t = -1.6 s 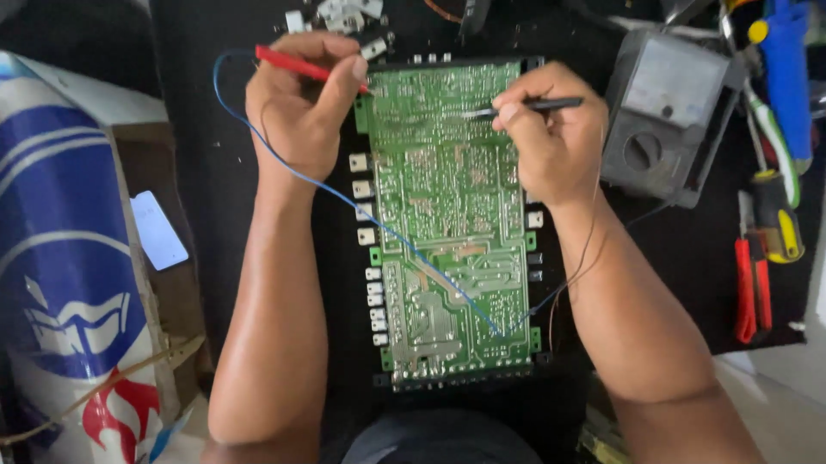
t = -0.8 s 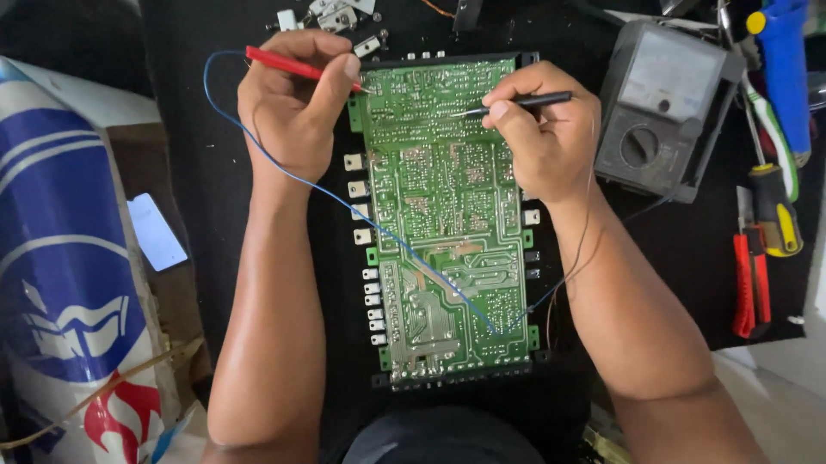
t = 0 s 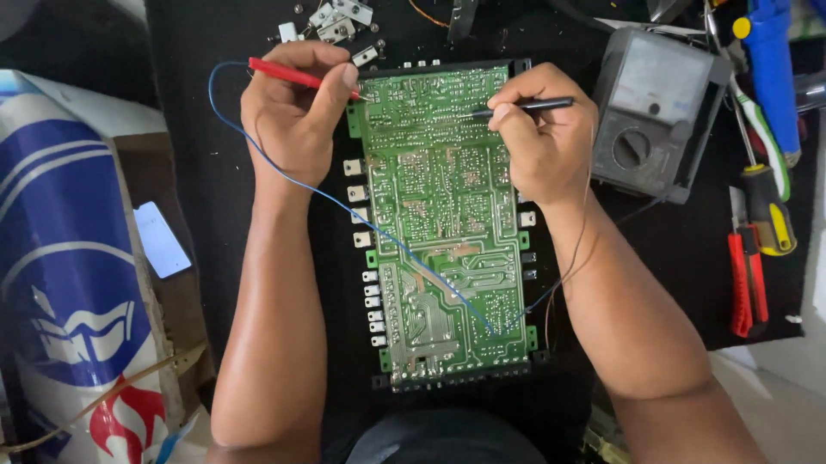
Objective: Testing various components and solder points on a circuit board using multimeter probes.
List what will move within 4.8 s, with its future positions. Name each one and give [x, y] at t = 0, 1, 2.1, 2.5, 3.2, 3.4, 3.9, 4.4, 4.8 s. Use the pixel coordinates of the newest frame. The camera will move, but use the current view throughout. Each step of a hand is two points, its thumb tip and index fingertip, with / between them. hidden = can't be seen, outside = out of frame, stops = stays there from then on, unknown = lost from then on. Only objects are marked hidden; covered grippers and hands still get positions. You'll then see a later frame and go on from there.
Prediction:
red multimeter probe: [303, 79] [301, 79] [301, 77] [301, 80] [304, 82] [302, 76] [301, 79] [305, 82] [280, 76]
black multimeter probe: [523, 107] [512, 115] [517, 113] [528, 107] [531, 103] [546, 100] stops
left hand: [347, 67]/[340, 62] [348, 66]/[339, 61] [345, 66]/[339, 61] [347, 67]/[338, 61] [345, 71]/[339, 64] [347, 67]/[341, 62] [344, 66]/[339, 63] [347, 71]/[338, 64] [322, 54]/[312, 51]
right hand: [504, 107]/[494, 114] [489, 114]/[480, 118] [497, 114]/[488, 120] [511, 100]/[499, 104] [515, 105]/[502, 107] [531, 103]/[515, 107] [530, 99]/[520, 102] [522, 97]/[515, 96] [524, 96]/[515, 94]

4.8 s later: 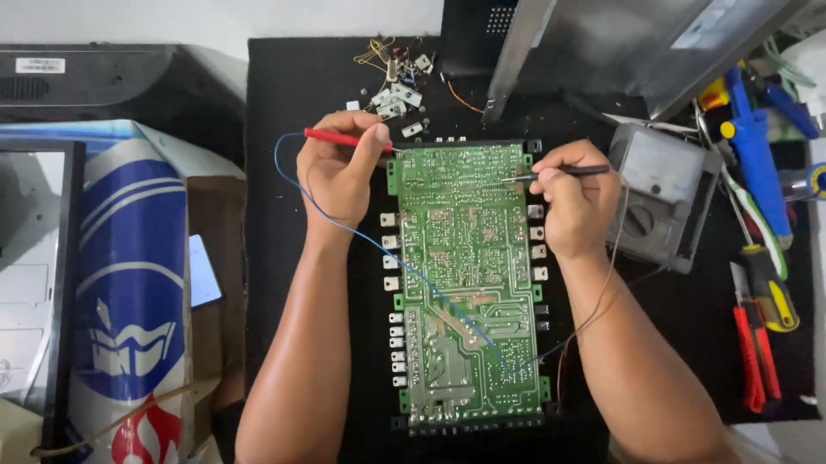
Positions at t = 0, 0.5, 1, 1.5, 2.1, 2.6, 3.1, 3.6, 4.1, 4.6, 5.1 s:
red multimeter probe: [347, 140] [355, 138] [356, 131] [335, 130] [302, 246] [312, 343] [328, 344] [335, 351] [314, 367] outside outside
black multimeter probe: [565, 173] [573, 167] [569, 155] [580, 158] [651, 344] [646, 363] [657, 363] [685, 374] [660, 366] outside outside
left hand: [383, 127]/[374, 124] [390, 127]/[384, 124] [390, 121]/[386, 120] [355, 113]/[359, 112] [313, 232]/[324, 197] [304, 346]/[318, 297] [356, 339]/[353, 327] [358, 345]/[355, 338] [342, 353]/[341, 344] outside outside
right hand: [544, 170]/[536, 168] [549, 162]/[541, 162] [545, 154]/[536, 152] [583, 148]/[559, 144] [638, 334]/[624, 306] [659, 361]/[632, 332] [636, 359]/[633, 348] [668, 367]/[657, 351] [658, 362]/[646, 340] outside outside/[621, 457]

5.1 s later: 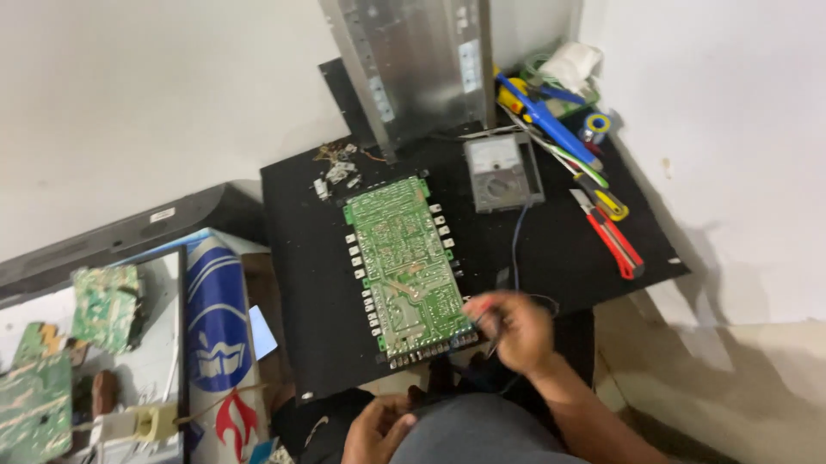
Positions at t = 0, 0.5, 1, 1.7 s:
red multimeter probe: [488, 313] [495, 244] stops
black multimeter probe: [493, 330] [508, 262] stops
left hand: [412, 413]/[407, 401] [409, 397]/[412, 390] [417, 399]/[420, 391] [422, 404]/[422, 383]
right hand: [481, 317]/[483, 304] [487, 259]/[494, 249] stops

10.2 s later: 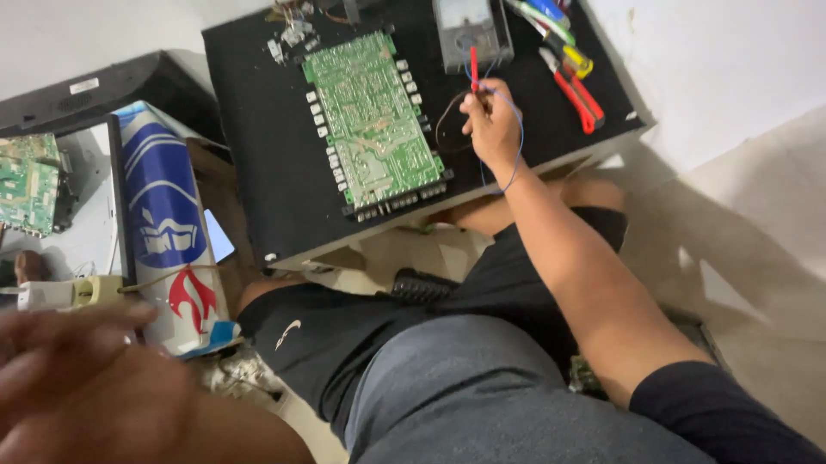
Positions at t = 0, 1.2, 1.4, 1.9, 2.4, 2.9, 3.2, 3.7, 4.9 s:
red multimeter probe: [474, 70] [480, 76] [480, 82] [391, 188] [331, 142] [316, 162] [318, 158] stops
black multimeter probe: [484, 99] [487, 100] [490, 102] [428, 155] [452, 114] [450, 124] [421, 137] [412, 141] [381, 139]
left hand: [51, 440]/[31, 357] [381, 227]/[331, 170] [380, 233]/[331, 171] [414, 171]/[420, 151] [352, 130]/[348, 118] [337, 147]/[332, 137] [342, 143]/[337, 139] [343, 147]/[341, 143] [336, 140]/[334, 138]
right hand: [470, 94]/[477, 89] [471, 95]/[476, 89] [469, 93]/[476, 87] [417, 178]/[409, 164] [443, 111]/[432, 109] [433, 123]/[434, 125] [400, 137]/[397, 135] [396, 139]/[395, 139] [376, 141]/[367, 138]

